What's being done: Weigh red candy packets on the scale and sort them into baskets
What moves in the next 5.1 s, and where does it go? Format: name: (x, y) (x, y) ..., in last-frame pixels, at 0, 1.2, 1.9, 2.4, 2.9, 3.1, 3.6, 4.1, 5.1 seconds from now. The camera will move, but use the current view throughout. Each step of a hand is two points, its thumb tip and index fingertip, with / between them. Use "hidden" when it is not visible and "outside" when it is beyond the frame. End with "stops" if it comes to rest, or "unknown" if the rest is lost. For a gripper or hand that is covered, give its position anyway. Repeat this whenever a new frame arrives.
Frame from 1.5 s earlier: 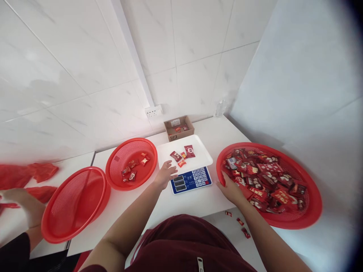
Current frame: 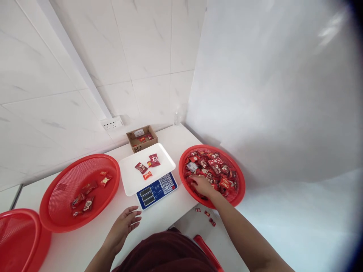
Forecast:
red packet with yellow patch: hidden (199, 170) (166, 180) (155, 172) stops
red packet with gold end: hidden hidden (143, 223) (134, 222) (133, 224) (133, 225) (135, 223) (138, 223) (138, 225)
left hand: (138, 210)/(138, 208) (143, 211)/(143, 209) (144, 214)/(142, 216) (133, 212)/(132, 218) (134, 210)/(132, 219) (134, 212)/(132, 220) (137, 211)/(135, 219) (140, 211)/(138, 219) (139, 213)/(138, 219)
right hand: (193, 181)/(189, 176) (193, 173)/(195, 166) (160, 183)/(162, 170) (177, 182)/(176, 174) (180, 180)/(182, 172) (187, 175)/(186, 173) (201, 181)/(201, 174) (190, 178)/(188, 174) (198, 169)/(199, 170)

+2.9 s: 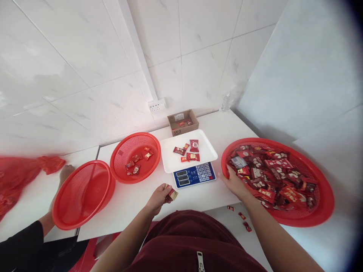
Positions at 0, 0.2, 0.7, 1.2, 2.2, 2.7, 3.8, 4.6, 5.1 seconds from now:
red packet with gold end: (171, 195) (171, 196) (172, 195) (175, 196) (175, 198) (181, 166) (189, 142) stops
red and white candy packet: hidden hidden hidden hidden (250, 166) (221, 174) (243, 174) (216, 169) (184, 146)
left hand: (173, 185)/(170, 191) (173, 186)/(170, 192) (176, 186)/(173, 192) (179, 187)/(176, 193) (177, 188)/(175, 193) (177, 168)/(176, 167) (176, 195)/(174, 194) (180, 196)/(179, 194) (176, 199)/(174, 197)
right hand: (221, 171)/(224, 164) (230, 167)/(229, 165) (249, 179)/(251, 171) (234, 172)/(231, 167) (247, 165)/(249, 166) (227, 172)/(227, 172) (239, 170)/(241, 170) (221, 168)/(222, 167) (209, 163)/(210, 154)

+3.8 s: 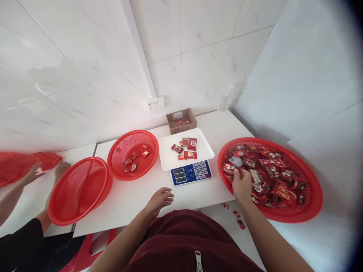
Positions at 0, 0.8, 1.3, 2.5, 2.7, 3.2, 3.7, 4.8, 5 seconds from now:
red plastic basket: (133, 155) (133, 155) (133, 155) (133, 155) (133, 155) (133, 155) (137, 165) (80, 206) (79, 204)
red plastic basket: (80, 190) (80, 190) (80, 190) (80, 190) (80, 190) (80, 190) (74, 191) (133, 156) (133, 157)
red and white candy packet: (238, 173) (212, 168) (181, 144) stops
left hand: (172, 192)/(171, 191) (177, 193)/(175, 191) (172, 196)/(171, 194) (178, 199)/(177, 197) (178, 200)/(177, 196) (143, 174)/(136, 168) (112, 174)/(107, 171) (109, 176)/(120, 170) (110, 175)/(121, 168)
right hand: (234, 169)/(236, 169) (217, 166)/(218, 165) (205, 161)/(207, 153) (220, 177)/(223, 166) (220, 177)/(223, 166) (220, 177)/(223, 166) (219, 176)/(223, 167) (213, 173)/(217, 162) (194, 161)/(193, 154)

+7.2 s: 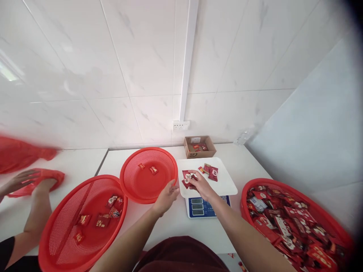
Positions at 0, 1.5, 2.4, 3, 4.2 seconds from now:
dark red packet with white label: (213, 173) hidden (162, 186) (155, 192) hidden
small red and gold candy: (201, 170) (201, 170) (194, 174) (188, 177) hidden
red and white candy packet: (189, 175) (153, 176) (153, 176) (153, 176) hidden
left hand: (178, 188)/(177, 181) (173, 190)/(175, 191) (162, 181)/(167, 180) (155, 185)/(160, 185) (210, 210)/(213, 209)
right hand: (188, 179)/(187, 173) (207, 170)/(204, 170) (187, 178)/(183, 171) (186, 180)/(184, 176) (273, 238)/(283, 229)

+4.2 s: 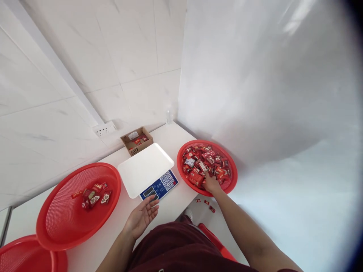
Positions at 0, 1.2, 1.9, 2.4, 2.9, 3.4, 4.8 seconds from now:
small orange-red candy packet: hidden (152, 165) (145, 160) stops
dark red candy packet: hidden (156, 170) (156, 160) stops
large orange-red snack packet: hidden hidden hidden (170, 169) (141, 175) (141, 175) (145, 172)
dark red candy packet: hidden hidden hidden (178, 174) (173, 176) (163, 179) (153, 170)
left hand: (152, 198)/(154, 195) (155, 164)/(154, 163) (156, 182)/(155, 181) (158, 185)/(156, 181) (144, 179)/(140, 179) (157, 186)/(157, 186) (153, 172)/(150, 165)
right hand: (201, 182)/(205, 171) (192, 179)/(191, 167) (188, 175)/(189, 166) (173, 170)/(172, 168) (169, 174)/(170, 173) (160, 181)/(160, 174) (188, 183)/(186, 176)

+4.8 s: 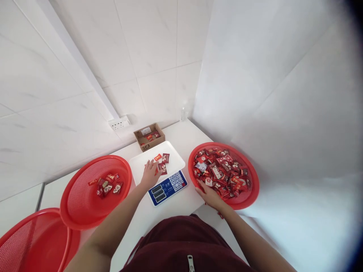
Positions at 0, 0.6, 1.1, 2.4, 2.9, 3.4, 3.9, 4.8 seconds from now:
red plastic basket: (37, 248) (37, 248) (37, 248) (37, 248) (37, 248) outside (78, 197) (88, 196)
red plastic basket: (96, 192) (96, 192) (96, 192) (96, 192) (98, 191) (89, 251) outside outside
small orange-red candy packet: hidden hidden (198, 167) (154, 153) stops
left hand: (162, 171)/(160, 163) (157, 197)/(157, 192) (156, 200)/(156, 196) (140, 208)/(141, 206) (86, 214)/(55, 220) (55, 236)/(56, 226) (54, 235)/(68, 223) (153, 174)/(150, 165)
right hand: (197, 187)/(196, 179) (195, 176)/(194, 171) (201, 173)/(201, 168) (199, 181)/(199, 176) stops

